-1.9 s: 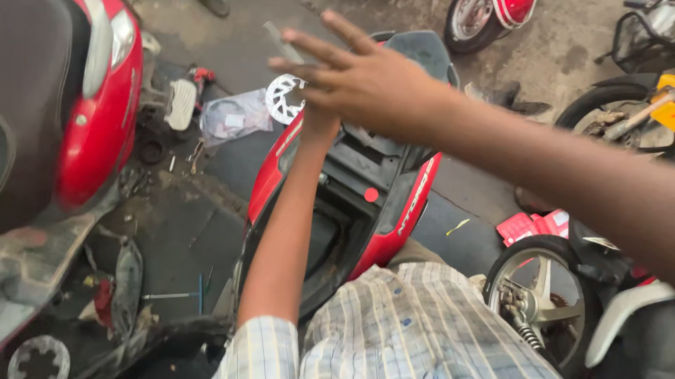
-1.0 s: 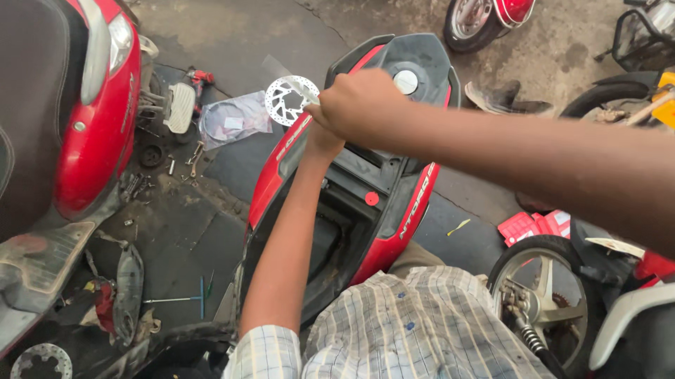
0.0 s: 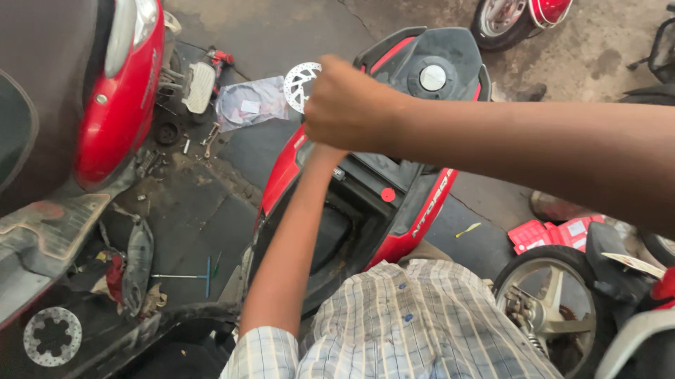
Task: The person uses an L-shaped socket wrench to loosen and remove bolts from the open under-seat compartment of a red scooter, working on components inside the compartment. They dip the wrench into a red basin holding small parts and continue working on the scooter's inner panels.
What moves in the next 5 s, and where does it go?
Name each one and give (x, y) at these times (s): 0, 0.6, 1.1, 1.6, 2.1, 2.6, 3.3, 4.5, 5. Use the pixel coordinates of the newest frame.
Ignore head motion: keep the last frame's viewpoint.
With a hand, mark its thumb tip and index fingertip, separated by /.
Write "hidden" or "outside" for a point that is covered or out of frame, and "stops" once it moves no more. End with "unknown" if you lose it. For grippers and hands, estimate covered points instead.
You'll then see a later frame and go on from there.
metal T-handle socket wrench: (314, 111) (315, 113) (318, 184) (299, 170) (291, 83) (280, 71) (240, 13) (316, 45) outside
left hand: (366, 112)/(346, 82) (259, 59)/(284, 78) (287, 183)/(308, 196) (275, 203)/(286, 193) (289, 57)/(292, 68) (291, 10)/(258, 23) outside outside outside
right hand: (350, 120)/(356, 120) (301, 31)/(335, 48) (415, 153)/(415, 176) (336, 160)/(319, 184) (299, 99)/(301, 93) (294, 83)/(294, 83) (321, 180)/(327, 193) (375, 144)/(376, 152) outside

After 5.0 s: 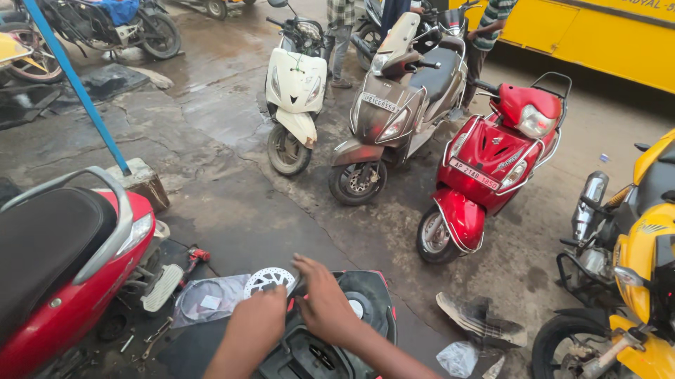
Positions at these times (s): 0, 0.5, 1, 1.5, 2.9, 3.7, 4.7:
metal T-handle socket wrench: (292, 295) (276, 309) (276, 325) (264, 306) (273, 283) (266, 305) (270, 300)
left hand: (278, 306)/(277, 297) (279, 277)/(277, 256) (286, 289)/(297, 274) (278, 293)/(265, 286) (280, 262)/(274, 264) (277, 270)/(269, 239) (287, 261)/(284, 255)
right hand: (300, 300)/(300, 272) (279, 332)/(294, 332) (275, 312)/(297, 302) (289, 308)/(302, 306) (305, 305)/(307, 285) (254, 332)/(278, 313) (305, 265)/(303, 250)

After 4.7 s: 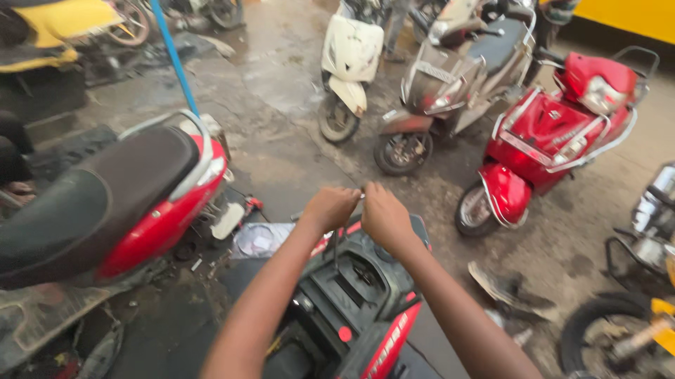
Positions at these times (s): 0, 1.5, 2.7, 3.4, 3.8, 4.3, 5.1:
metal T-handle socket wrench: (340, 226) (347, 207) (347, 209) (339, 213) (353, 229) (334, 210) (341, 223)
left hand: (353, 202)/(351, 198) (351, 199)/(351, 200) (357, 192)/(361, 199) (371, 220)/(382, 206) (365, 250)/(364, 236) (314, 197)/(326, 195) (349, 203)/(346, 195)
right hand: (368, 203)/(367, 192) (366, 226)/(359, 219) (362, 216)/(365, 204) (331, 207)/(326, 195) (349, 192)/(348, 188) (354, 205)/(361, 213) (354, 238)/(358, 240)

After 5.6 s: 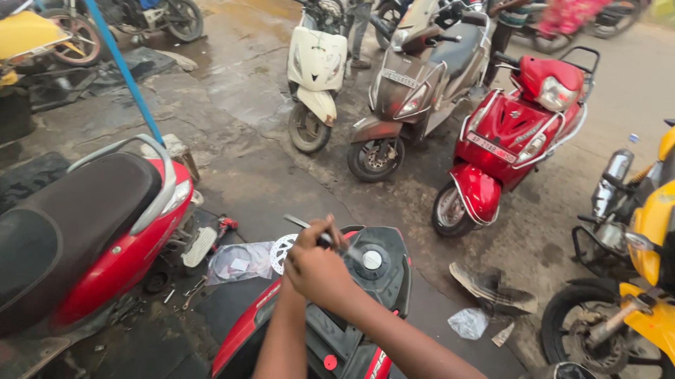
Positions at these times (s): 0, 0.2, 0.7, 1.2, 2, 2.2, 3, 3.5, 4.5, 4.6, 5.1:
metal T-handle socket wrench: (322, 238) (323, 245) (326, 260) (324, 227) (328, 257) (325, 260) (318, 234) (313, 261) (318, 241) (311, 260) (305, 254)
left hand: (325, 230)/(334, 225) (334, 229)/(337, 234) (334, 237)/(340, 231) (326, 212)/(342, 211) (343, 229)/(342, 229) (343, 230)/(346, 227) (322, 211)/(310, 220) (318, 235)/(317, 229) (318, 240)/(317, 232) (314, 241)/(321, 232) (298, 219)/(289, 204)
right hand: (291, 263)/(298, 258) (330, 247)/(337, 233) (350, 229)/(352, 220) (313, 281)/(323, 273) (359, 225)/(356, 211) (351, 243)/(358, 227) (332, 278)/(335, 266) (334, 236)/(336, 235) (311, 275)/(310, 269) (323, 245)/(328, 238) (313, 269)/(321, 268)

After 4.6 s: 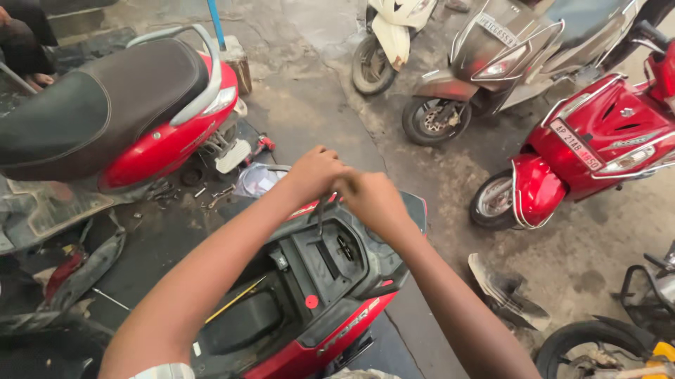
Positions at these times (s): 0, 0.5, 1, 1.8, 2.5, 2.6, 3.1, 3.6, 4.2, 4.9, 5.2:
metal T-handle socket wrench: (323, 202) (317, 193) (331, 180) (335, 181) (331, 189) (331, 187) (334, 188) (328, 189) (338, 186) (341, 180) (330, 186)
left hand: (334, 183)/(344, 176) (320, 153)/(316, 133) (336, 159)/(317, 158) (349, 188)/(331, 157) (334, 196)/(332, 189) (334, 196)/(333, 192) (334, 198)/(333, 195) (335, 197)/(332, 194) (341, 194)/(341, 187) (349, 194)/(346, 192) (341, 195)/(342, 199)
right hand: (339, 190)/(347, 185) (321, 212)/(330, 213) (338, 204)/(344, 192) (356, 195)/(370, 181) (336, 189)/(312, 176) (332, 193)/(320, 180) (328, 179)/(321, 171) (329, 189)/(329, 177) (336, 179)/(343, 170) (341, 178)/(352, 170) (343, 183)/(317, 182)

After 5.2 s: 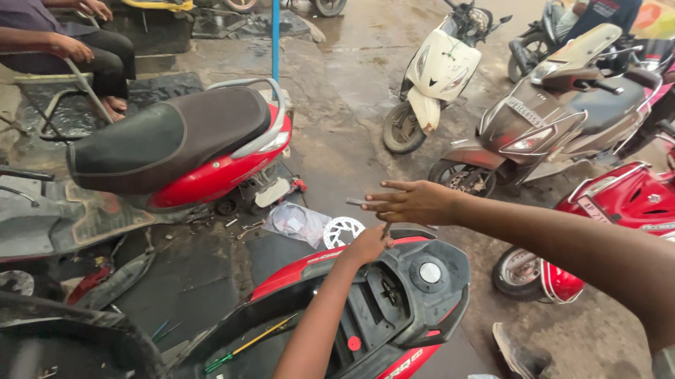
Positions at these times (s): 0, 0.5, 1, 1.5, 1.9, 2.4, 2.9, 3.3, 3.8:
metal T-handle socket wrench: (387, 223) (396, 223) (402, 228) (410, 227) (407, 234) (313, 336) (290, 364) outside (265, 358)
left hand: (390, 235)/(389, 239) (390, 236)/(391, 237) (393, 238)/(389, 240) (406, 245)/(399, 242) (405, 258)/(395, 255) (317, 342)/(306, 343) (284, 370)/(282, 365) outside/(280, 376) outside
right hand: (405, 221)/(381, 217) (386, 235)/(400, 215) (390, 219)/(405, 217) (418, 216)/(425, 217) (415, 236)/(429, 242) (361, 324)/(373, 307) outside outside/(404, 371) (357, 353)/(353, 344)

